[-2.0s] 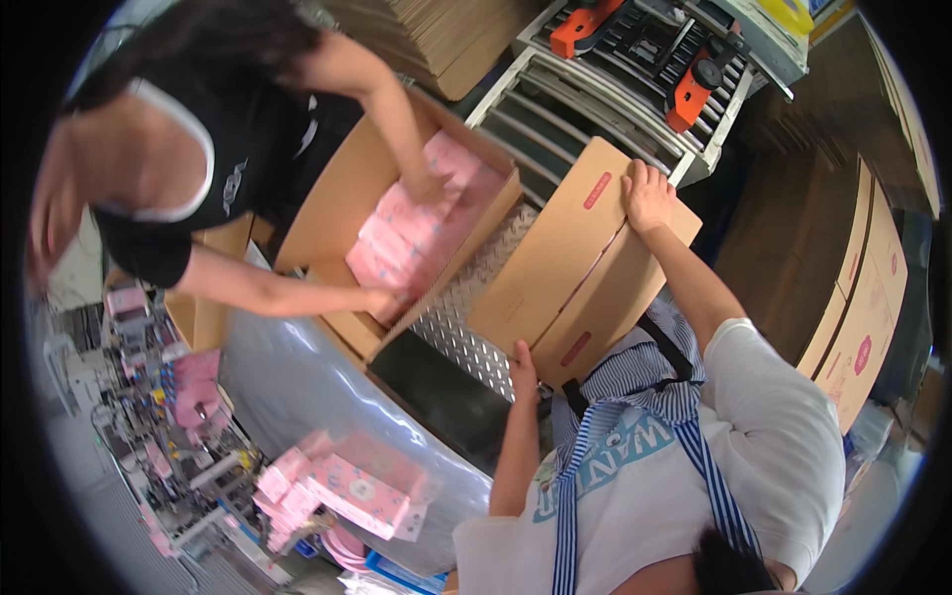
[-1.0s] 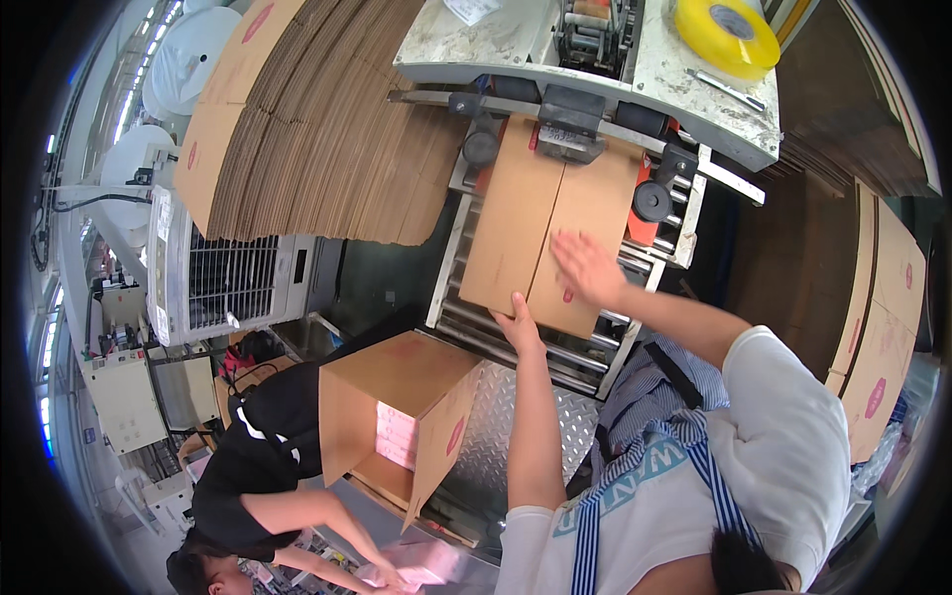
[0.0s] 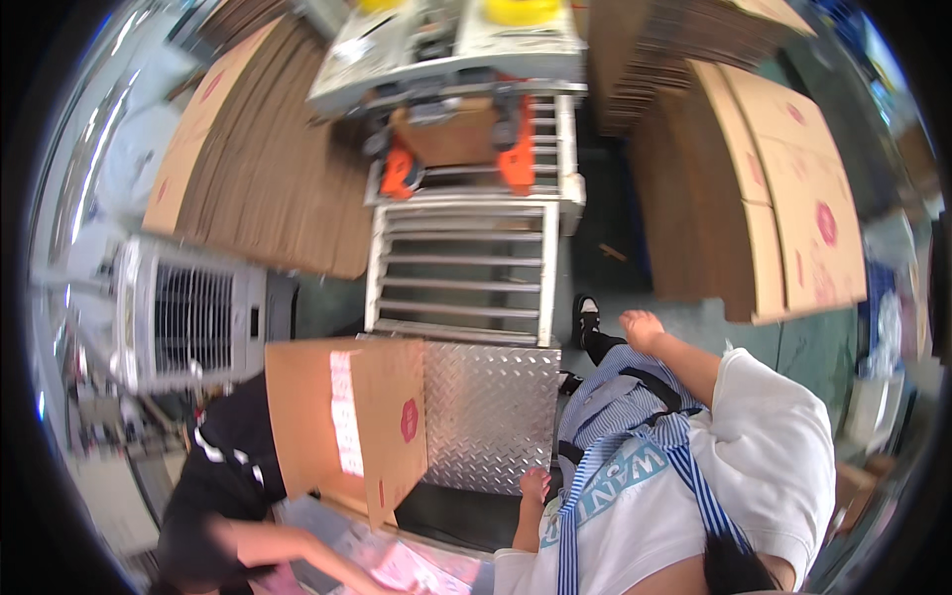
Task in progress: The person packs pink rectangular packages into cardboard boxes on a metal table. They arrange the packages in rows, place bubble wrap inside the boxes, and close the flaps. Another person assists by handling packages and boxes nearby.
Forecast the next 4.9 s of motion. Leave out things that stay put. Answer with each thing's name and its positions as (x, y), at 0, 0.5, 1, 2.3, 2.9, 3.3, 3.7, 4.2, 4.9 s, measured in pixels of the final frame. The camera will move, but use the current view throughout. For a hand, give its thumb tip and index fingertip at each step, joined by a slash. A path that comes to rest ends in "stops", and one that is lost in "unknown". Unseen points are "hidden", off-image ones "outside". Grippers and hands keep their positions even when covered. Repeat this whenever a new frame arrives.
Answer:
brown cardboard box: (796, 186) (790, 195) (823, 185) (469, 483) (496, 440) (489, 439) (498, 467) (490, 431) (490, 451)
left hand: (542, 465)/(541, 463) (544, 401)/(533, 394) (607, 412)/(597, 404) (414, 501)/(410, 504) (436, 489)/(434, 486) (500, 473)/(492, 459) (508, 478)/(482, 482) (468, 518)/(464, 511) (503, 521)/(504, 521)
right hand: (629, 330)/(623, 319) (782, 309)/(779, 298) (847, 279)/(850, 267) (507, 470)/(490, 467) (547, 367)/(546, 344) (545, 398)/(518, 381) (477, 390)/(487, 380) (534, 275)/(545, 284) (521, 305)/(495, 283)

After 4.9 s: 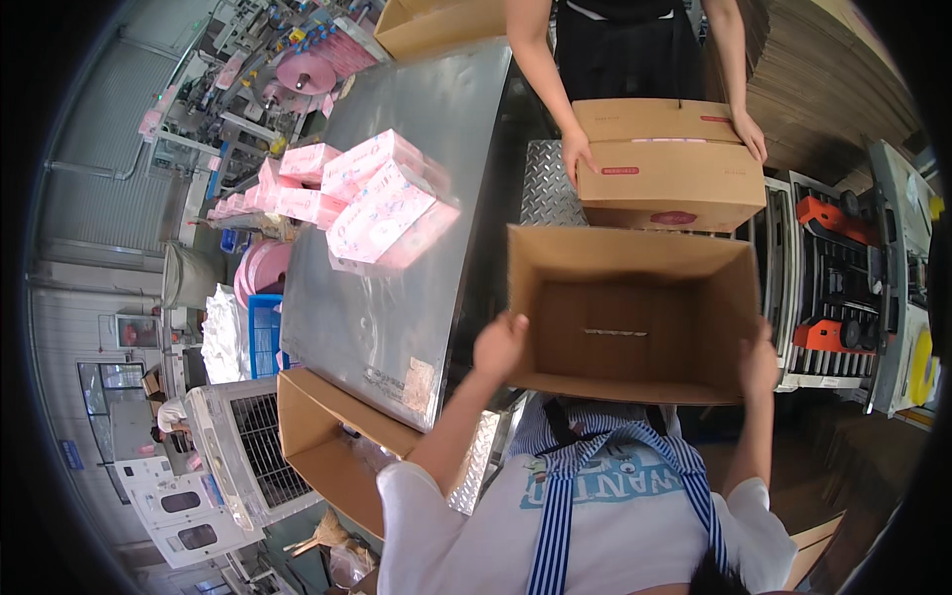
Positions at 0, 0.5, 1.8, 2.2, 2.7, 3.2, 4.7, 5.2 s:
brown cardboard box: (632, 315) (616, 317) (558, 285) stops
pair of pink packages: (384, 201) (384, 201) (407, 260) (447, 270) (528, 288) (509, 243) stops
three pink packages: hidden hidden (333, 188) (333, 188) (333, 188) (344, 194) (540, 278) (611, 287)
left hand: (519, 315)/(506, 312) (509, 291)/(504, 269) (392, 281)/(369, 260) (414, 304)/(429, 295) (519, 317)/(516, 290) (354, 225)/(342, 218) (494, 344)/(509, 319) (593, 295)/(588, 276)
right hand: (744, 345)/(763, 321) (741, 357)/(753, 356) (456, 245)/(469, 227) (483, 247)/(492, 248) (551, 292)/(567, 278) (456, 222)/(451, 211) (600, 338)/(625, 296) (634, 292)/(647, 274)

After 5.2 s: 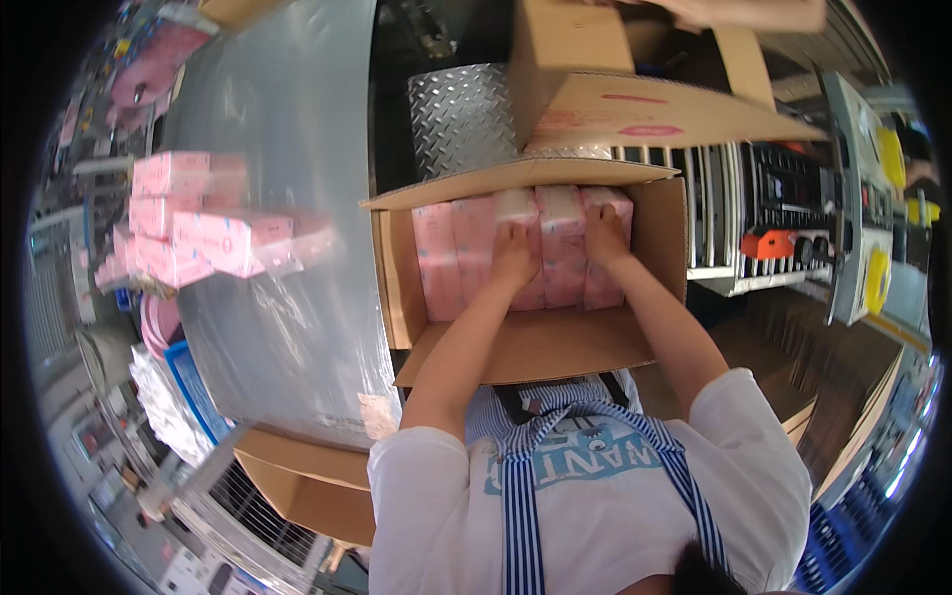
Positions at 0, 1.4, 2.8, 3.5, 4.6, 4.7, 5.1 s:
three pink packages: (562, 247) (451, 293) (451, 293) (451, 293) hidden hidden hidden
pair of pink packages: hidden (272, 163) (265, 252) (486, 276) (456, 281) stops
three pink packages: hidden hidden (175, 192) (175, 192) (186, 187) (188, 183) (216, 214)
left hand: (535, 251)/(524, 230) (383, 470)/(385, 474) (254, 303)/(251, 290) (453, 313)/(441, 270) (193, 266)/(181, 262) (199, 254)/(191, 251) (241, 295)/(240, 294)
right hand: (581, 238)/(592, 215) (487, 275)/(486, 265) (240, 264)/(238, 217) (513, 301)/(521, 272) (204, 198)/(193, 193) (212, 197)/(204, 192) (256, 228)/(256, 223)

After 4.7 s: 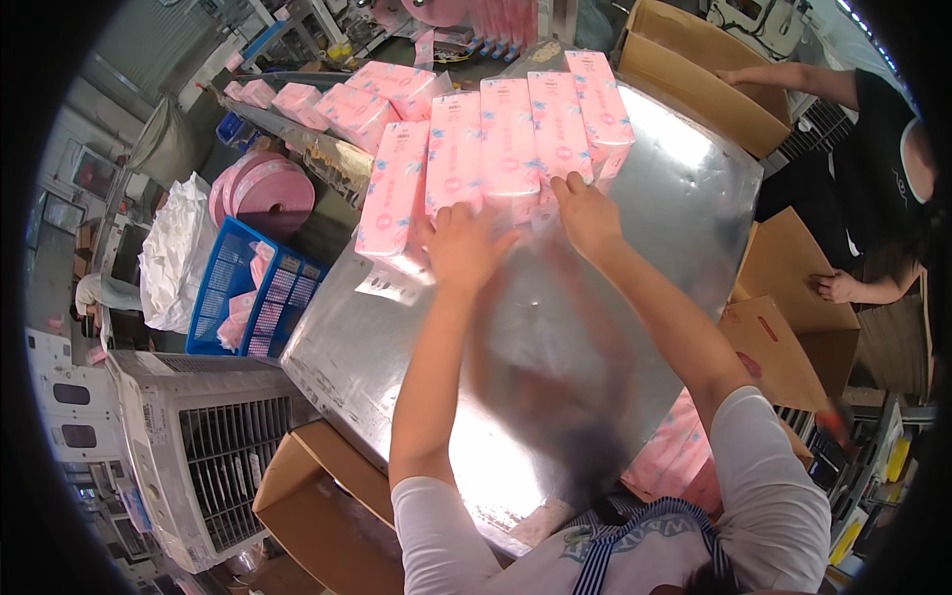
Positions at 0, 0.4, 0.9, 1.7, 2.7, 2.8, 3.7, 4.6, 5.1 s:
brown cardboard box: (707, 454) (707, 454) (707, 454) (707, 454) (729, 472) (728, 472) (739, 451) (757, 462) (803, 456)
three pink packages: (506, 146) (540, 217) (560, 340) (695, 462) (746, 487) (746, 487) (746, 487) hidden hidden
left hand: (497, 231)/(487, 216) (529, 326)/(521, 320) (462, 358)/(472, 349) (634, 429)/(640, 418) (672, 483)/(672, 473) (679, 480)/(681, 470) (705, 456)/(709, 421) (725, 459)/(712, 436) (802, 440)/(795, 411)
right hand: (570, 207)/(566, 192) (612, 293)/(612, 287) (637, 291)/(614, 286) (785, 482)/(780, 447) (761, 503)/(768, 493) (764, 500)/(770, 491) (752, 482)/(762, 473) (813, 448)/(813, 448) (828, 455)/(837, 448)

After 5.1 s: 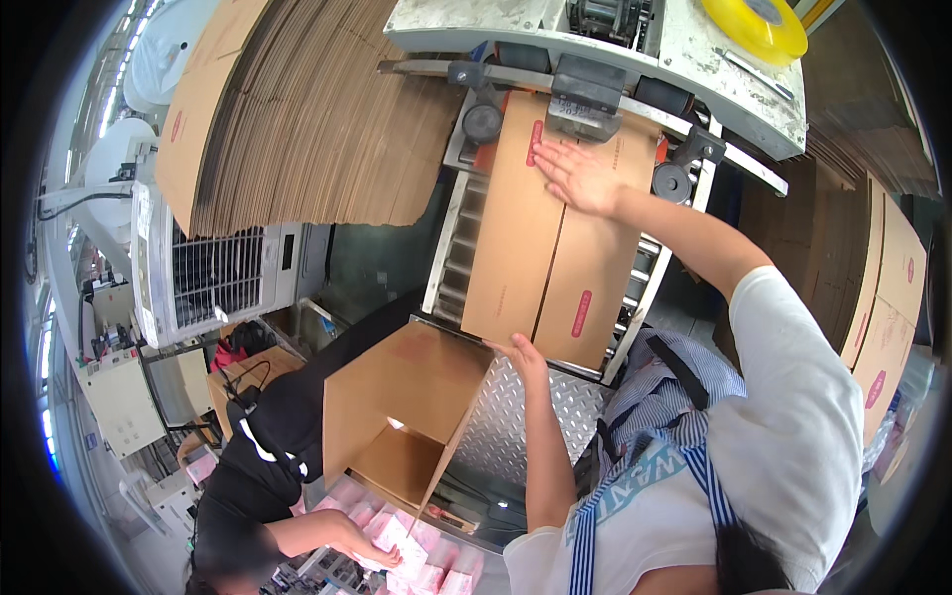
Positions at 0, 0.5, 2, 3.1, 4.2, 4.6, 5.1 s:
brown cardboard box: (562, 231) (567, 175) hidden hidden hidden hidden hidden
brown cardboard box: (887, 312) (887, 312) (882, 383) (546, 551) (549, 505) (530, 513) (540, 500)
left hand: (514, 334)/(480, 338) (567, 258)/(530, 250) (635, 439)/(632, 428) (505, 560)/(493, 551) (502, 497)/(496, 495) (516, 528)/(508, 511) (536, 519)/(513, 518)
right hand: (551, 184)/(536, 155) (569, 258)/(552, 228) (826, 461)/(831, 458) (578, 519)/(559, 528) (589, 491)/(589, 466) (585, 506)/(556, 496) (579, 475)/(568, 473)

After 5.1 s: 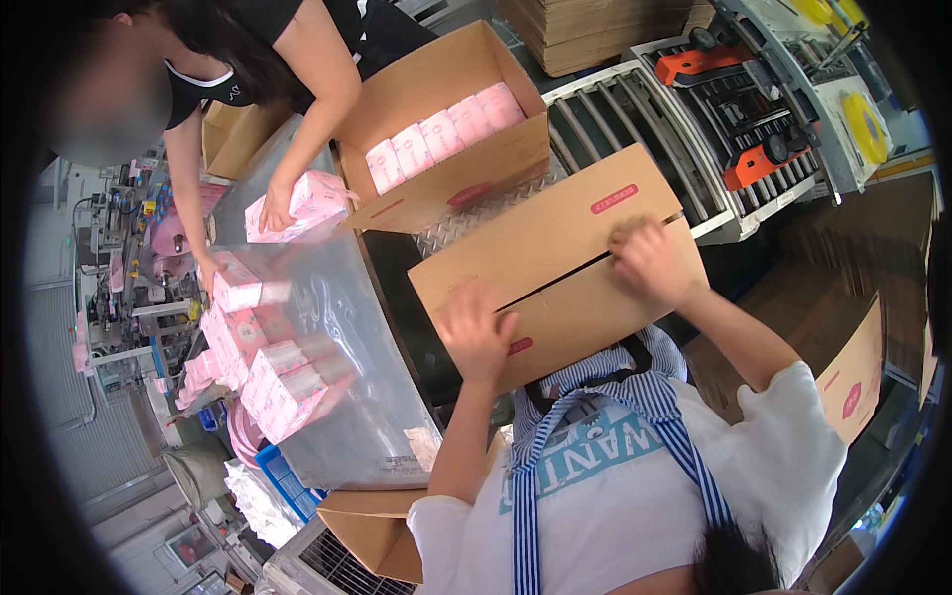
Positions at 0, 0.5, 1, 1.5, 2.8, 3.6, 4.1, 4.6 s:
brown cardboard box: (558, 268) (559, 267) (527, 296) (588, 273) (477, 299) stops
pair of pink packages: hidden hidden (279, 407) (279, 407) (321, 439) (445, 318) (435, 321) (435, 321)
pair of pink packages: hidden hidden hidden hidden hidden (264, 359) (263, 358) (323, 403)
left hand: (502, 318)/(484, 293) (427, 307)/(431, 295) (357, 338)/(372, 325) (471, 301)/(465, 290) (327, 442)/(330, 433) (469, 349)/(453, 329) (258, 365)/(240, 375) (355, 435)/(326, 451)
right hand: (627, 255)/(626, 238) (689, 210)/(689, 218) (532, 350)/(507, 320) (733, 183)/(748, 154) (377, 444)/(370, 406) (482, 315)/(485, 289) (453, 301)/(442, 289) (336, 408)/(321, 375)

